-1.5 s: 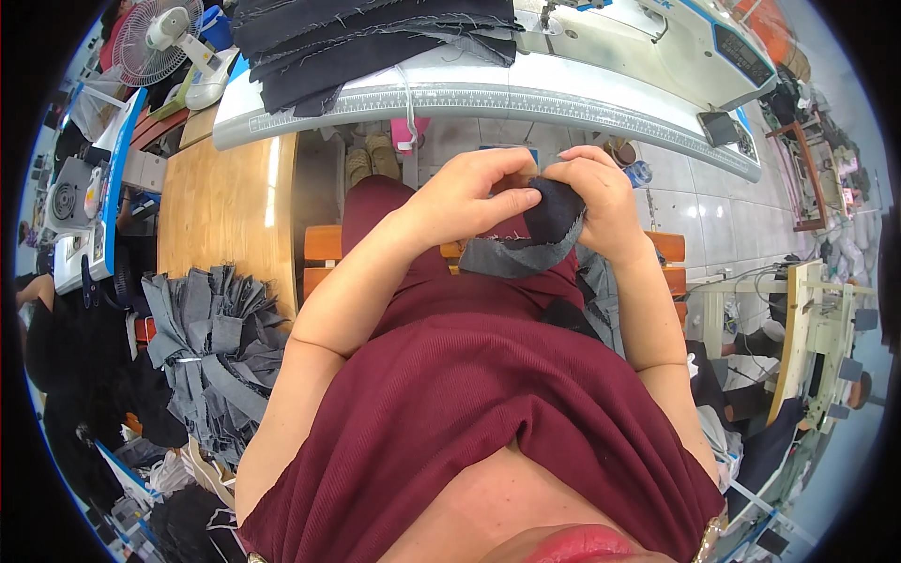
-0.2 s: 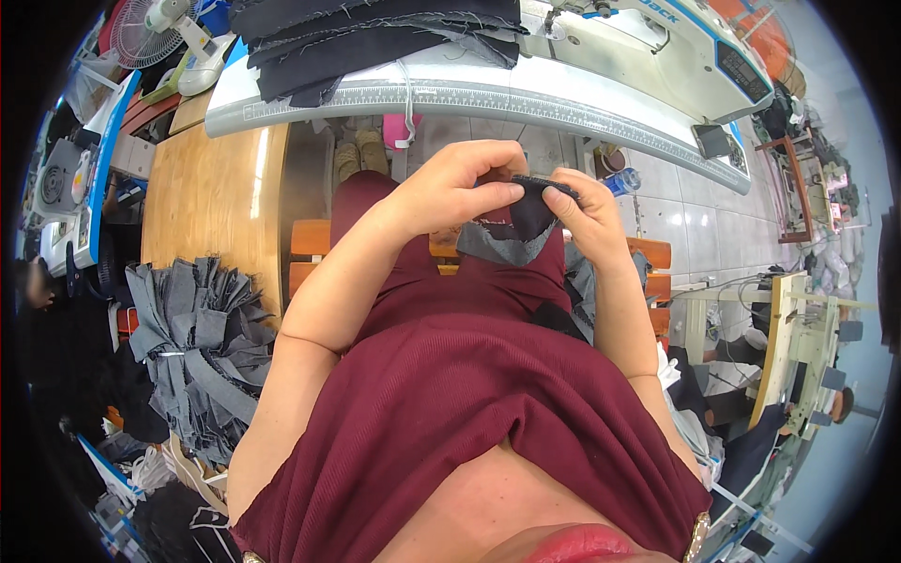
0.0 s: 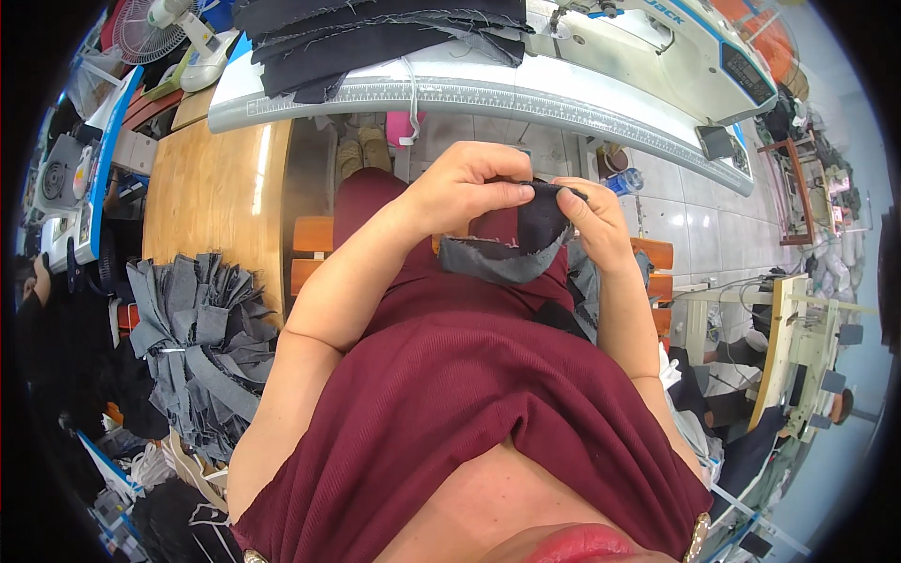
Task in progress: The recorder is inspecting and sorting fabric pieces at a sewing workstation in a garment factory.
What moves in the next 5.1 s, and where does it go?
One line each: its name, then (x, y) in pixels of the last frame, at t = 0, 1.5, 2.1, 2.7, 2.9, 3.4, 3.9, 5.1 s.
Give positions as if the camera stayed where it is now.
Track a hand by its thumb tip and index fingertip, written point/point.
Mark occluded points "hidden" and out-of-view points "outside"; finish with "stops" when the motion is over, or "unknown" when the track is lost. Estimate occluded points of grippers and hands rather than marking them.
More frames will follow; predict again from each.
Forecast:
dark denim strip with grey reverse: (524, 251) (544, 233) (511, 190) (503, 196) (510, 180) (592, 198) (577, 204) (568, 240)
left hand: (527, 191)/(505, 193) (507, 223)/(521, 189) (498, 177)/(511, 169) (484, 176)/(502, 166) (495, 163)/(501, 152) (557, 236)/(540, 230) (554, 163)/(545, 160) (547, 193)/(536, 190)
right hand: (558, 192)/(547, 200) (521, 216)/(517, 198) (519, 267)/(526, 253) (516, 295)/(508, 264) (532, 274)/(520, 241) (599, 150)/(612, 137) (571, 162)/(582, 147) (571, 189)/(574, 173)

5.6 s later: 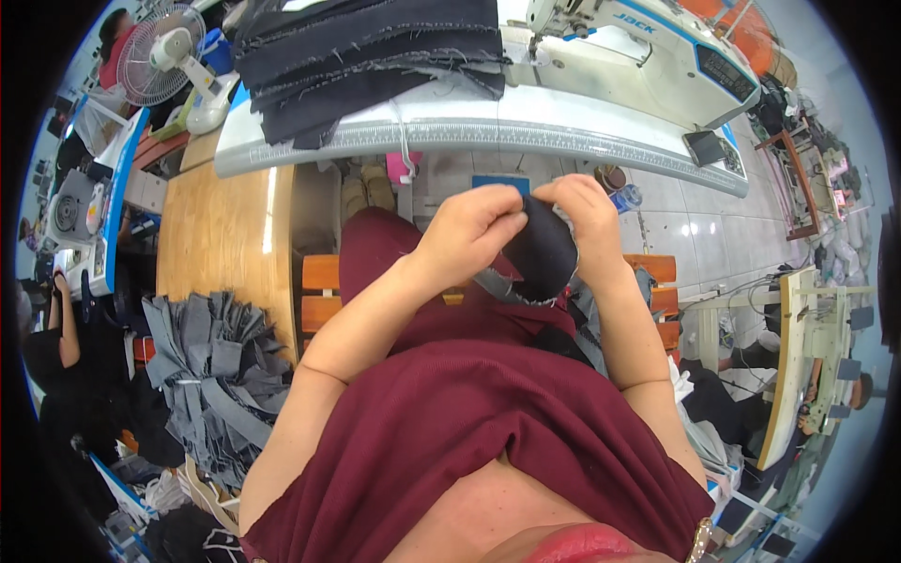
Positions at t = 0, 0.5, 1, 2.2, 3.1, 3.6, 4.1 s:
dark denim strip with grey reverse: (541, 260) (511, 273) (505, 273) (494, 274) (497, 294) (492, 303) (512, 212)
left hand: (520, 225)/(508, 223) (485, 225)/(478, 233) (495, 214)/(489, 213) (487, 241)/(481, 234) (479, 271)/(472, 260) (463, 275)/(445, 266) (485, 175)/(480, 155)
right hand: (544, 218)/(543, 200) (515, 233)/(508, 219) (547, 226)/(522, 231) (506, 251)/(515, 239) (504, 271)/(515, 259) (498, 276)/(503, 261) (539, 171)/(539, 175)

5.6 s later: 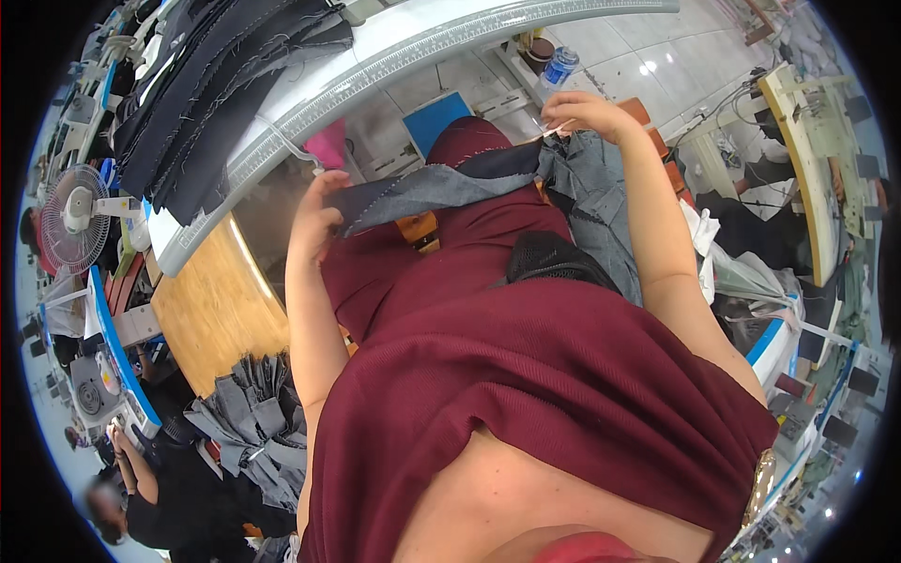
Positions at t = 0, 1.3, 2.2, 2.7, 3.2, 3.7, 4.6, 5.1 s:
dark denim strip with grey reverse: (439, 189) (431, 132) (481, 14) (483, 13) (430, 23) stops
left hand: (336, 220)/(344, 177) (303, 187)/(301, 177) (381, 63)/(392, 21) (412, 96)/(421, 39) (436, 94)/(428, 37) (410, 107)/(393, 48) stops
right hand: (549, 119)/(543, 121) (566, 72)/(558, 68) outside outside (439, 26)/outside (449, 27)/outside (415, 29)/(423, 0) outside

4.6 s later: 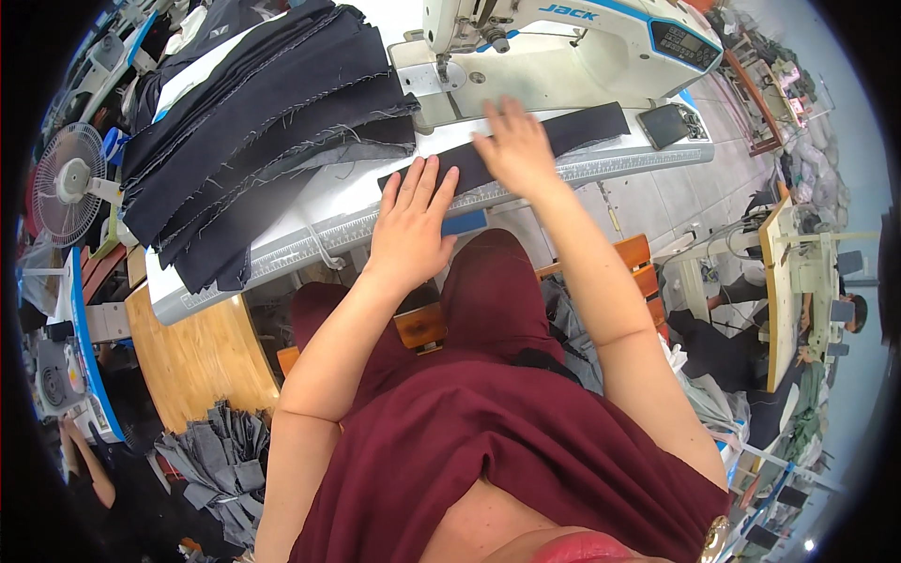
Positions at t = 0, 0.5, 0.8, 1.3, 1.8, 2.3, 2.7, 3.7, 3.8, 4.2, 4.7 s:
dark denim strip with grey reverse: (500, 155) (500, 155) (500, 155) (500, 155) (500, 155) (507, 136) (518, 150) (200, 103) (222, 82) stops
right hand: (474, 138)/(490, 104) (546, 116)/(564, 91) (493, 137)/(502, 106) (480, 182)/(483, 137) (544, 139)/(562, 111) (590, 108)/(586, 97) (611, 119)/(616, 113) (345, 22)/outside (418, 79)/(417, 60) (601, 337)/(610, 330) (626, 310)/(633, 306)

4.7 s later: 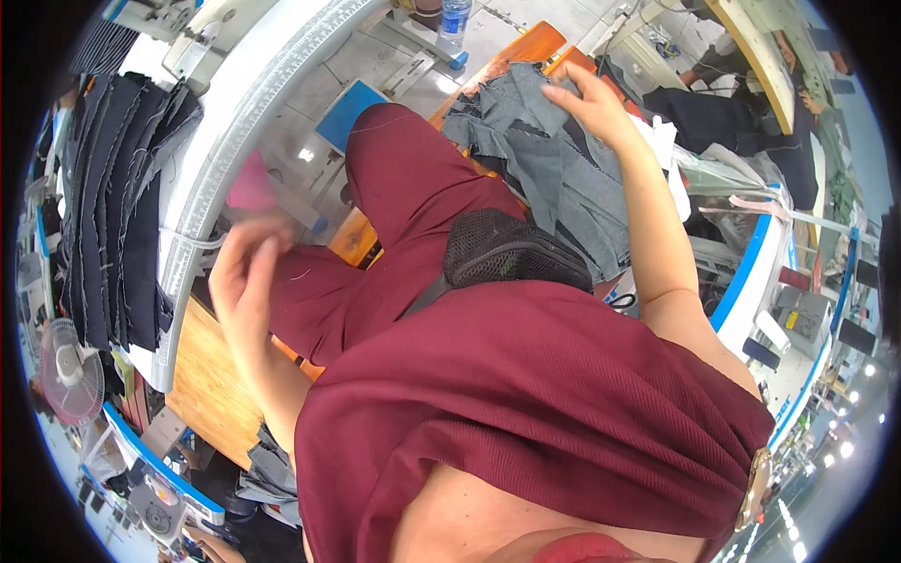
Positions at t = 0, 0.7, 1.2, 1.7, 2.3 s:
grey denim strip: (535, 134) (328, 160) (356, 223) (363, 170) (387, 186)
left hand: (273, 244)/(277, 222) (304, 177)/(287, 141) (336, 271)/(349, 209) (327, 218)/(330, 173) (356, 215)/(342, 192)
right hand: (541, 96)/(552, 89) (341, 176)/(325, 140) (345, 206)/(330, 206) (336, 161)/(335, 180) (378, 202)/(357, 183)

